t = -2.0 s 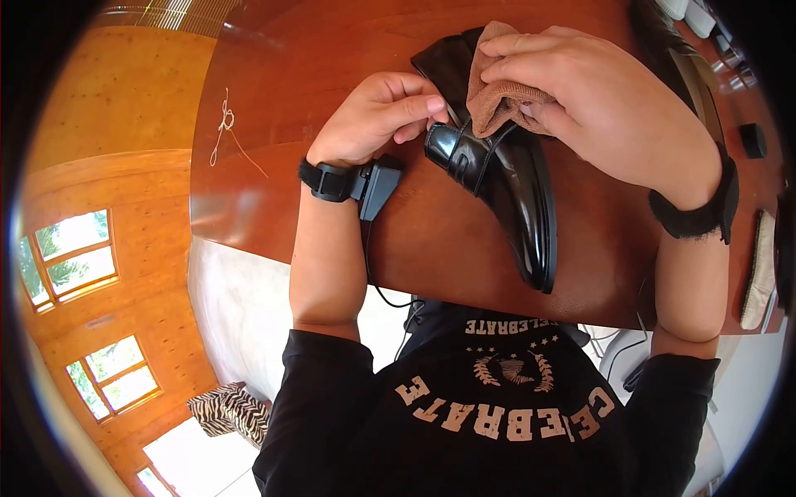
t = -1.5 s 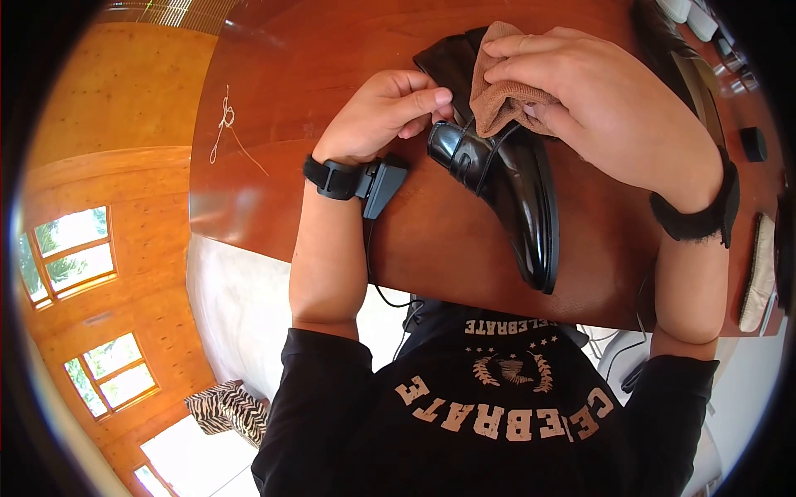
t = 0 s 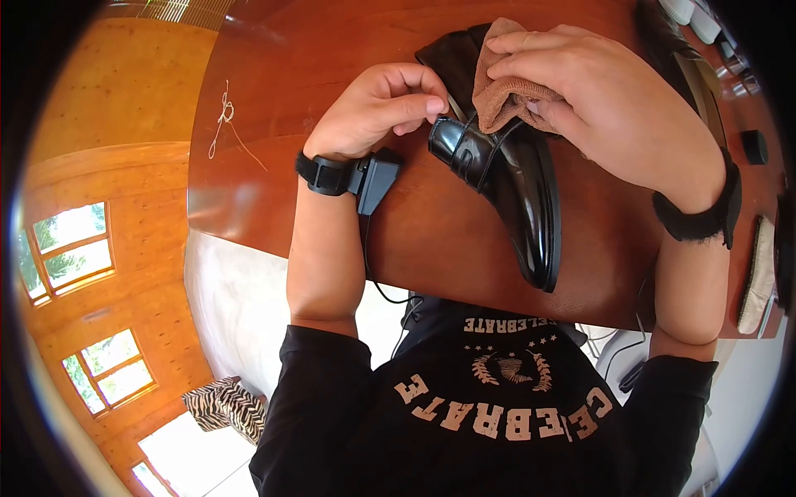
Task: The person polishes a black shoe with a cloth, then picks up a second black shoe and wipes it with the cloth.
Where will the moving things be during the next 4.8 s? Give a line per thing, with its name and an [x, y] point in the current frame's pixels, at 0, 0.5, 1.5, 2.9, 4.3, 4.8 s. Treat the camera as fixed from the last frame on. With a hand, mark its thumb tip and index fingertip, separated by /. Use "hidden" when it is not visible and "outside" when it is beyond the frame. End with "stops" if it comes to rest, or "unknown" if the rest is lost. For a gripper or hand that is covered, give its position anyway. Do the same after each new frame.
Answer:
black leather loafer: [502, 163] [502, 163] [498, 160] [495, 184] stops
brown cloth: [505, 89] [503, 89] [497, 84] [495, 129] [485, 130] [487, 130]
left hand: [443, 104]/[440, 110] [442, 99]/[448, 111] [447, 105]/[446, 111] [451, 61]/[448, 77] [454, 71]/[467, 70] [444, 58]/[460, 75]
right hand: [536, 105]/[506, 76] [536, 106]/[503, 73] [533, 101]/[499, 67] [534, 132]/[495, 104] [522, 136]/[481, 106] [524, 137]/[483, 106]

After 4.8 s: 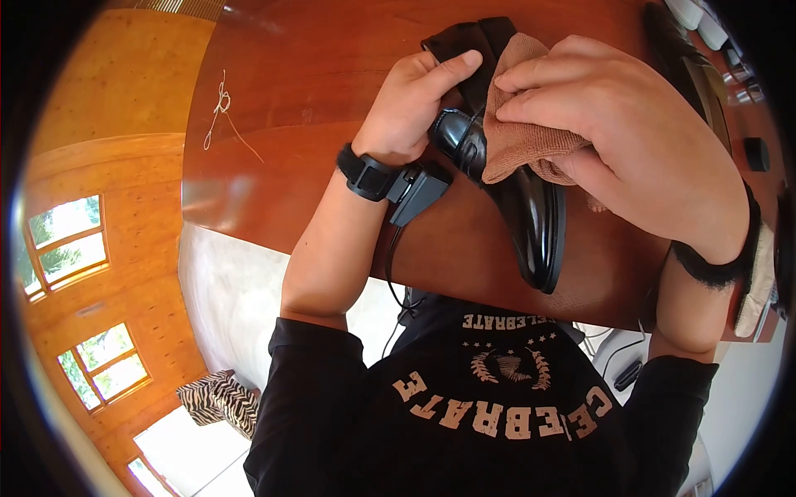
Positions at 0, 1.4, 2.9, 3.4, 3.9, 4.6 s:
black leather loafer: [511, 189] [501, 190] [492, 180] [479, 187] [474, 190] [471, 78]
brown cloth: [520, 135] [511, 139] [502, 156] [523, 60] [524, 58] [529, 64]
left hand: [472, 56]/[486, 74] [462, 45]/[478, 66] [475, 54]/[472, 91] [472, 53]/[465, 102] [467, 52]/[465, 97] [467, 48]/[465, 92]
right hand: [556, 145]/[517, 111] [557, 144]/[516, 113] [535, 176]/[482, 129] [510, 214]/[470, 163] [506, 209]/[474, 158] [493, 212]/[464, 171]

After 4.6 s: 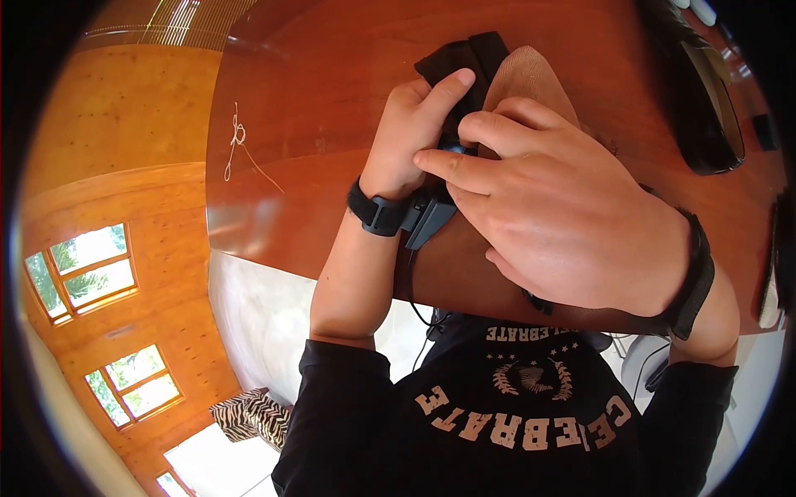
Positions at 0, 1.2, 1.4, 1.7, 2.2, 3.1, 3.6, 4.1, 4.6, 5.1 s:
black leather loafer: [473, 99] [471, 95] [468, 96] [464, 99] [504, 180] [516, 171] [522, 167] [507, 170] [513, 169] [506, 173]
brown cloth: [527, 80] [531, 77] [532, 76] [527, 68] [519, 120] [527, 98] [537, 98] [554, 148] [552, 150] [547, 151]
left hand: [464, 69]/[469, 114] [465, 75]/[481, 105] [466, 75]/[484, 105] [467, 73]/[486, 105] [466, 70]/[485, 92] [466, 64]/[486, 97] [470, 69]/[485, 91] [471, 63]/[460, 97] [482, 80]/[496, 82] [482, 82]/[498, 96]
right hand: [505, 234]/[474, 196] [498, 241]/[485, 201] [501, 242]/[486, 202] [508, 221]/[475, 185] [510, 136]/[492, 72] [553, 124]/[506, 82] [569, 113]/[517, 80] [608, 152]/[532, 129] [600, 159]/[532, 136] [602, 159]/[523, 135]

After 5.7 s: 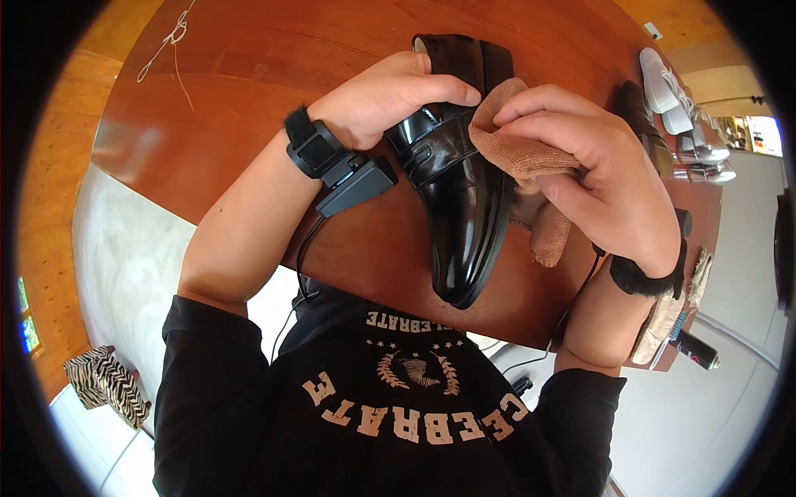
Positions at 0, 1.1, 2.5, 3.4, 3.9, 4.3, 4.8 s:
brown cloth: [522, 157] [527, 159] [526, 159] [519, 156] [518, 157] [519, 161] [739, 178]
left hand: [469, 96]/[472, 103] [460, 88]/[456, 95] [468, 95]/[458, 117] [461, 89]/[456, 103] [457, 88]/[451, 102] [452, 91]/[448, 105] [458, 90]/[467, 105]
right hand: [561, 183]/[509, 138] [568, 184]/[516, 140] [566, 181]/[514, 139] [555, 176]/[514, 137] [550, 176]/[517, 139] [537, 168]/[512, 147] unknown

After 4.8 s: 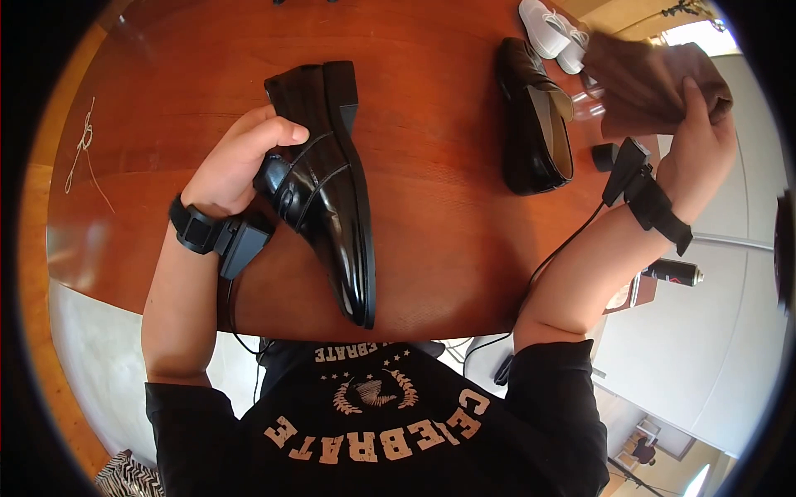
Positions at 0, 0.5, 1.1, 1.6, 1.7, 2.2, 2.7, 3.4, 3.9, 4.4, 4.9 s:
black leather loafer: [323, 183] [325, 188] [325, 223] [327, 220] [325, 206] [323, 186] [334, 234] [332, 234] [321, 208] [326, 189] [323, 189]
brown cloth: [649, 87] [394, 116] [323, 169] [323, 167] [337, 157] [495, 68] [298, 167] [300, 171] [322, 159] [348, 139] [343, 140]
left hand: [300, 126]/[317, 135] [299, 127]/[316, 135] [294, 122]/[312, 130] [292, 123]/[312, 126] [296, 122]/[314, 128] [303, 123]/[324, 130] [292, 115]/[319, 115] [286, 112]/[314, 111] [295, 113]/[321, 121] [297, 107]/[296, 124] [300, 100]/[285, 121]
right hand: [689, 70]/[683, 56] [442, 87]/[417, 49] [340, 169]/[327, 156] [344, 173]/[332, 155] [362, 160]/[346, 143] [521, 45]/[516, 22] [319, 173]/[318, 163] [324, 171]/[320, 161] [361, 168]/[315, 144] [405, 154]/[347, 129] [399, 154]/[340, 129]

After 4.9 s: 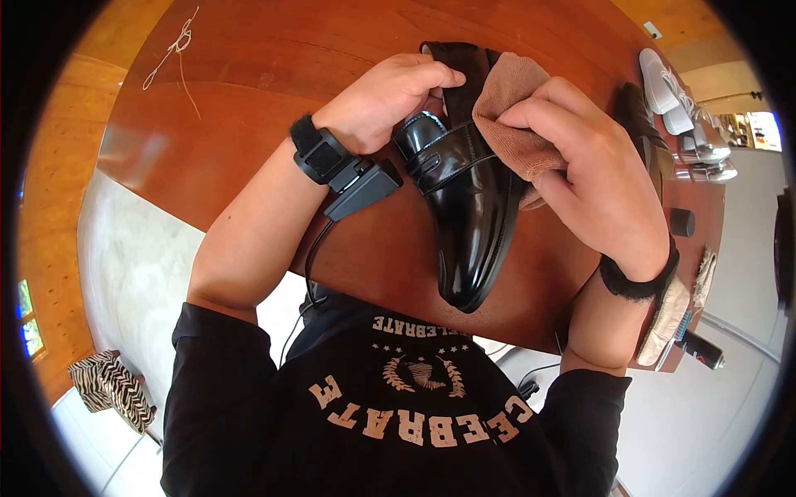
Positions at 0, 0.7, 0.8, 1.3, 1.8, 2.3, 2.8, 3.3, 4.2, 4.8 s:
left hand: [467, 74]/[445, 89] [471, 117]/[472, 126] [474, 123]/[470, 133] [475, 123]/[474, 130] [474, 123]/[476, 129] [471, 123]/[470, 129] [472, 123]/[474, 127] [477, 126]/[479, 130] stops
right hand: [552, 162]/[515, 119] [561, 158]/[518, 117] [562, 158]/[518, 118] [557, 154]/[519, 116] [516, 150]/[515, 119] [517, 142]/[514, 113] [520, 150]/[524, 117] stops

